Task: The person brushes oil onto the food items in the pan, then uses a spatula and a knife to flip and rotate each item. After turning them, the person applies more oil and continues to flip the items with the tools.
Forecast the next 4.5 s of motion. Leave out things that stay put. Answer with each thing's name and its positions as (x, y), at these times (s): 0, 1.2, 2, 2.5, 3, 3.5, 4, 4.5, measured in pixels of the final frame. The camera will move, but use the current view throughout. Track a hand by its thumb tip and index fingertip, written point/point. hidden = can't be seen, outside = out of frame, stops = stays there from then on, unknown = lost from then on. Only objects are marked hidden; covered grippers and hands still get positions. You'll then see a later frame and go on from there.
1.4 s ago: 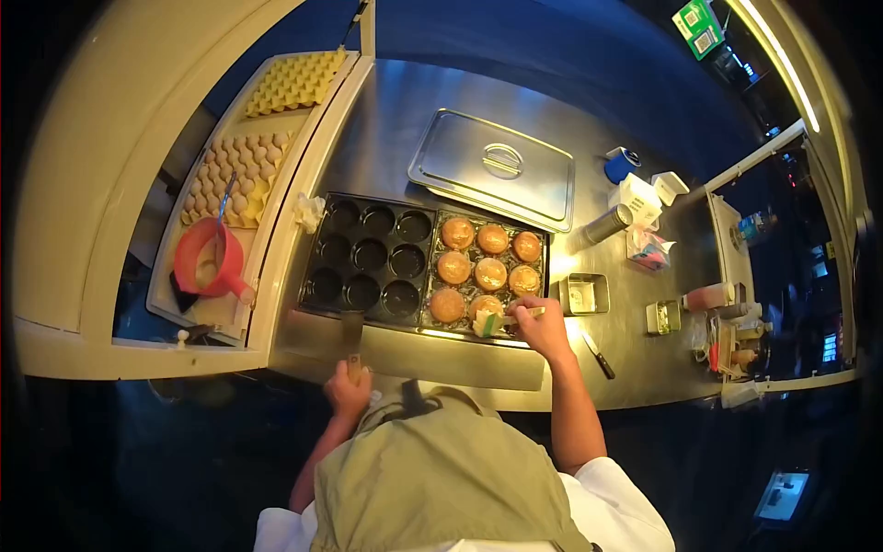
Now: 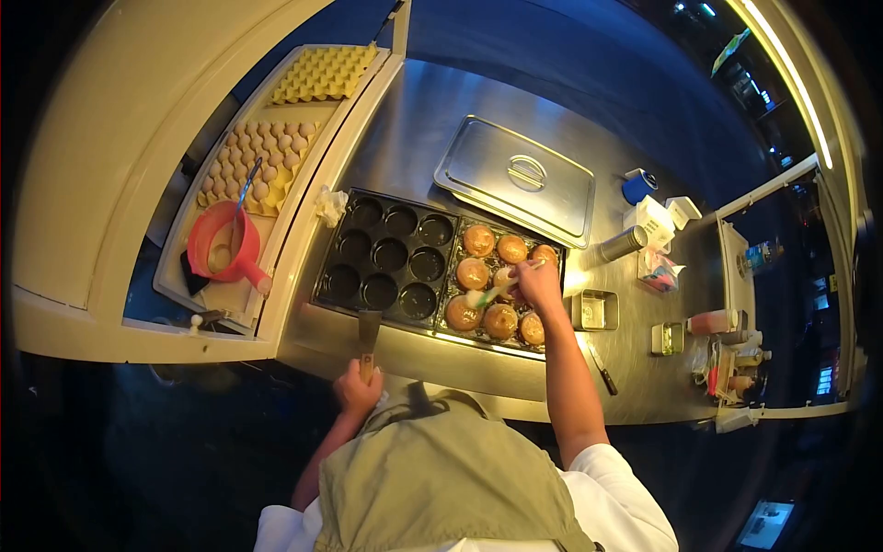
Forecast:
green-banded oil brush: (498, 290) (534, 274) (496, 235) (521, 228) (569, 261) (610, 326) (598, 325) (598, 325)
wooden-handled metal spatula: (367, 351) (368, 350) (368, 352) (368, 351) (369, 352) (378, 358) (465, 368) (484, 352)
black-handled knife: (600, 368) (600, 368) (600, 368) (600, 368) (600, 368) (600, 368) (608, 372) (578, 371)
left hand: (379, 369)/(363, 371) (379, 371)/(367, 369) (379, 369)/(365, 369) (379, 370)/(366, 367) (380, 370)/(368, 369) (396, 382)/(384, 386) (475, 392)/(466, 396) (487, 371)/(479, 379)
right hand: (520, 263)/(513, 273) (560, 254)/(552, 262) (513, 228)/(504, 231) (537, 210)/(539, 217) (590, 257)/(584, 259) (632, 331)/(625, 329) (605, 393)/(619, 384) (587, 395)/(581, 397)

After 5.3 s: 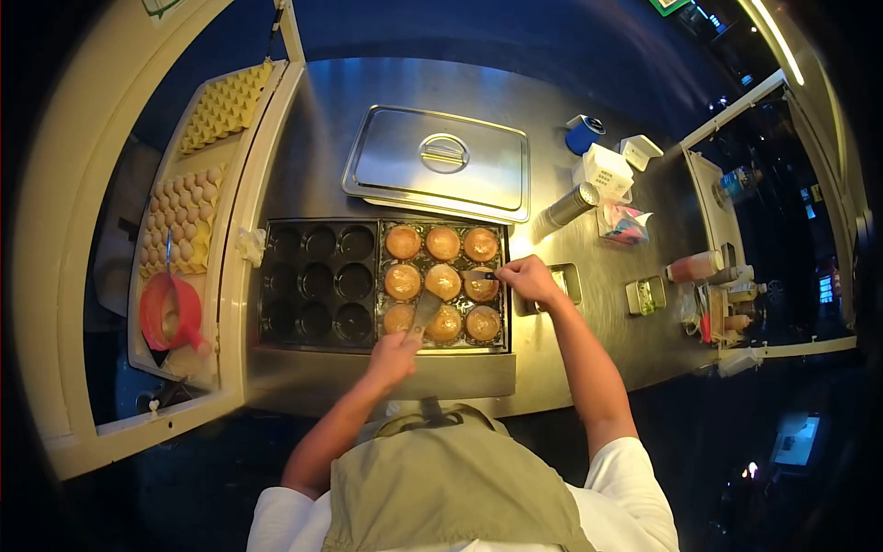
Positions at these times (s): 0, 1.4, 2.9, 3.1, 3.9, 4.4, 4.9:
wooden-handled metal spatula: (419, 323) (457, 316) (418, 365) (419, 363) (420, 363) (424, 345) (441, 357)
black-handled knife: (490, 276) (536, 285) (491, 346) (487, 325) (484, 363) (476, 358) (533, 346)
left hand: (419, 341)/(420, 349) (457, 330)/(453, 340) (411, 382)/(415, 389) (412, 379)/(417, 386) (421, 368)/(423, 379) (418, 377)/(409, 369) (433, 378)/(424, 381)
right hand: (502, 271)/(503, 278) (554, 284)/(551, 292) (495, 351)/(496, 348) (495, 323)/(497, 330) (501, 368)/(497, 362) (488, 362)/(486, 371) (540, 351)/(542, 346)

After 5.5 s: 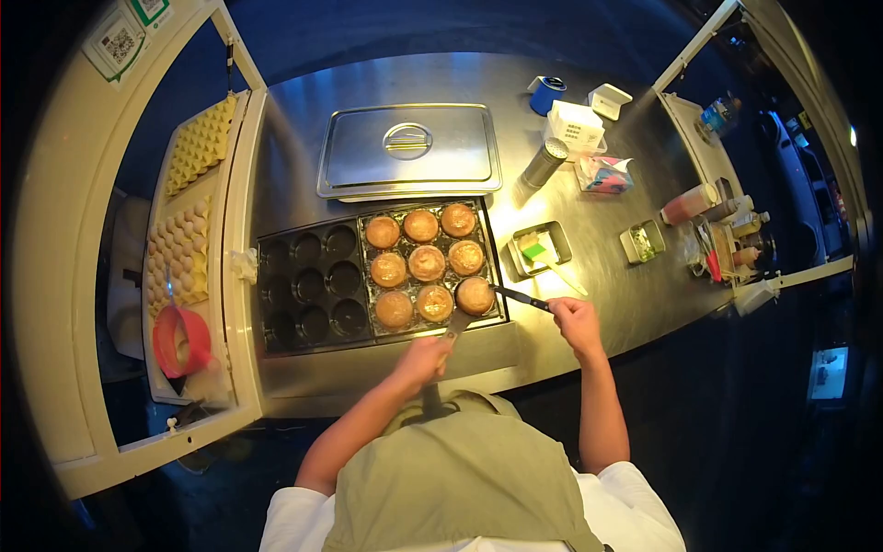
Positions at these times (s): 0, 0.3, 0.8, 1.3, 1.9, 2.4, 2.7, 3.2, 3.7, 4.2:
wooden-handled metal spatula: (451, 333) (450, 332) (443, 326) (424, 341) (413, 342) (415, 338) (409, 330) (406, 332) (410, 301) (407, 300)
black-handled knife: (528, 299) (516, 321) (508, 325) (497, 330) (479, 287) (473, 315) (468, 324) (494, 307) (463, 260) (467, 267)
left hand: (452, 342)/(452, 354) (455, 338)/(454, 350) (442, 349)/(434, 343) (421, 364)/(418, 373) (408, 360)/(413, 367) (420, 346)/(419, 357) (409, 357)/(399, 355) (407, 354)/(400, 353) (412, 318)/(416, 327) (408, 314)/(412, 326)
right hand: (553, 306)/(548, 309) (526, 332)/(526, 324) (526, 333)/(519, 342) (509, 338)/(507, 333) (494, 278)/(491, 287) (485, 328)/(480, 316) (479, 328)/(476, 331) (510, 313)/(505, 310) (475, 259)/(478, 259) (491, 269)/(484, 270)

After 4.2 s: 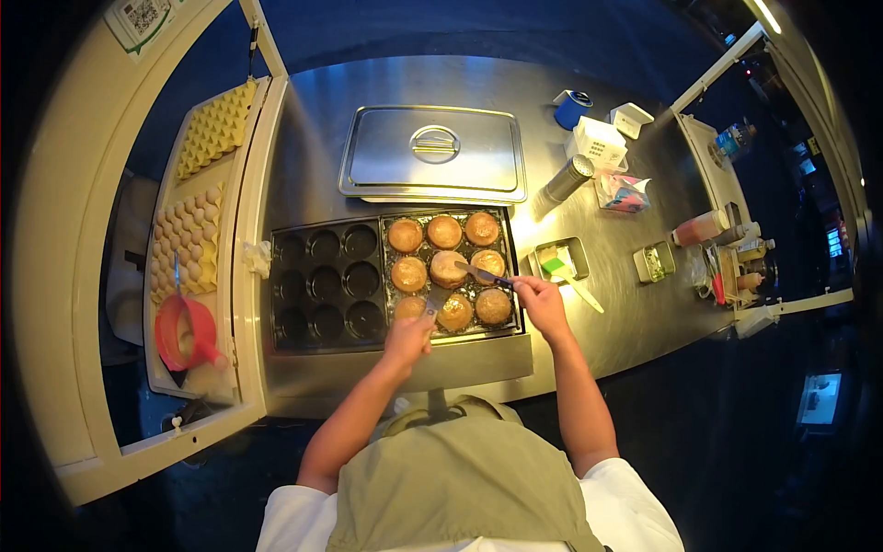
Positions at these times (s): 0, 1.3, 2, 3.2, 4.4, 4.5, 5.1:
wooden-handled metal spatula: (430, 308) (389, 319) (384, 314) (389, 358) (388, 364) (387, 370) (408, 379)
black-handled knife: (493, 279) (438, 268) (459, 258) (451, 303) (460, 331) (462, 335) (466, 346)
left hand: (431, 322)/(434, 333) (387, 333)/(394, 338) (382, 325)/(389, 332) (383, 375)/(391, 380) (388, 369)/(394, 381) (384, 377)/(391, 388) (403, 391)/(413, 397)
right hand: (517, 282)/(508, 283) (444, 272)/(447, 268) (486, 249)/(478, 255) (460, 305)/(461, 298) (478, 327)/(473, 327) (479, 333)/(477, 331) (482, 346)/(477, 339)

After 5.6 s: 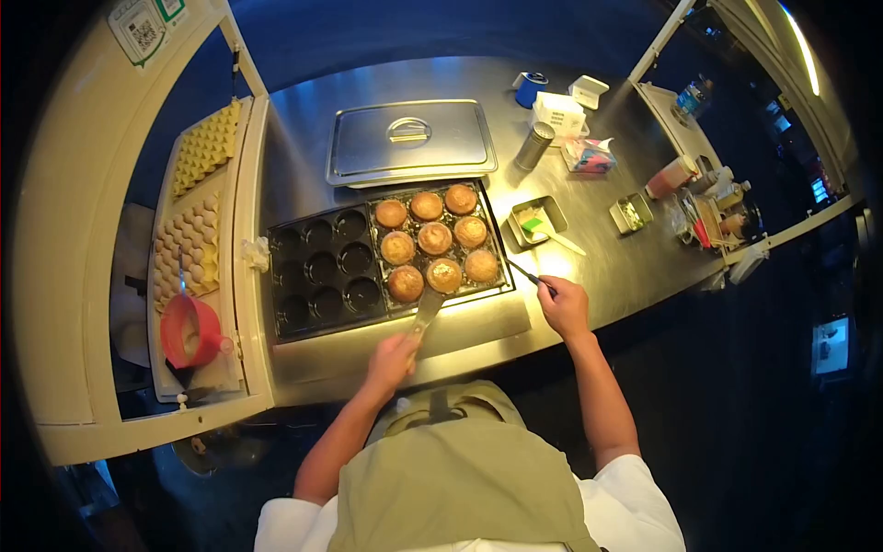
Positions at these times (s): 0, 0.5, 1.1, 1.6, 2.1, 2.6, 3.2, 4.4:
wooden-handled metal spatula: (421, 323) (463, 293) (469, 297) (473, 296) (458, 227) (462, 218) (384, 238) (411, 225)
black-handled knife: (531, 277) (524, 259) (526, 265) (526, 272) (494, 184) (502, 187) (418, 184) (458, 181)
left hand: (415, 338)/(420, 347) (461, 299)/(462, 314) (465, 308)/(471, 317) (470, 312)/(476, 323) (458, 232)/(463, 242) (465, 222)/(468, 233) (382, 245)/(392, 253) (411, 228)/(416, 240)
right hand: (542, 285)/(542, 280) (545, 258)/(540, 261) (554, 265)/(548, 268) (549, 266)/(544, 266) (506, 182)/(504, 181) (520, 176)/(515, 183) (427, 184)/(430, 185) (468, 170)/(469, 176)

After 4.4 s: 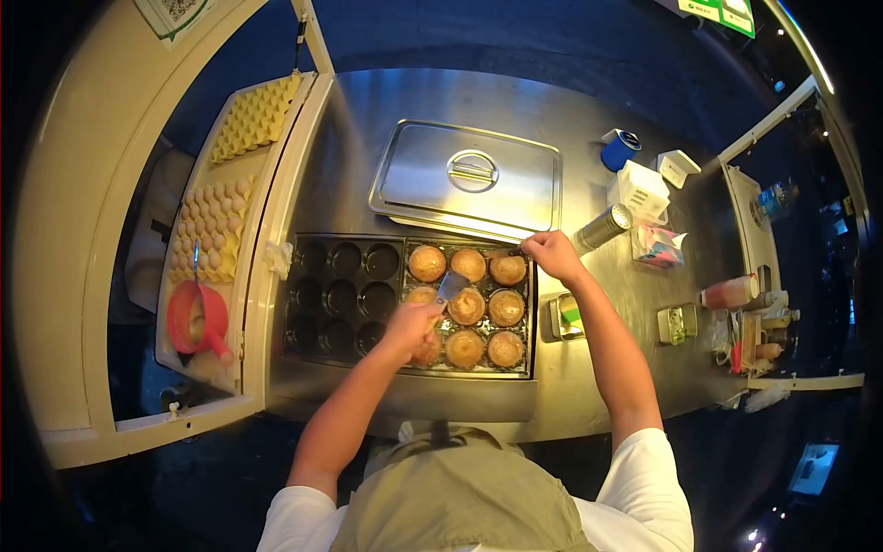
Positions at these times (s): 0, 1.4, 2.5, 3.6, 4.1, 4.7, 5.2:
wooden-handled metal spatula: (441, 299) (423, 314) (448, 345) (485, 343) (488, 341) (476, 376) (484, 391)
black-handled knife: (510, 253) (513, 298) (517, 314) (555, 305) (550, 348) (559, 369) (567, 350)
left hand: (440, 305)/(442, 318) (422, 331)/(419, 338) (450, 344)/(455, 361) (484, 355)/(481, 370) (492, 349)/(485, 363) (471, 395)/(471, 399) (479, 404)/(481, 412)
right hand: (525, 245)/(524, 249) (517, 306)/(514, 291) (533, 321)/(527, 313) (574, 303)/(564, 305) (555, 359)/(556, 347) (574, 379)/(571, 373) (589, 348)/(579, 355)

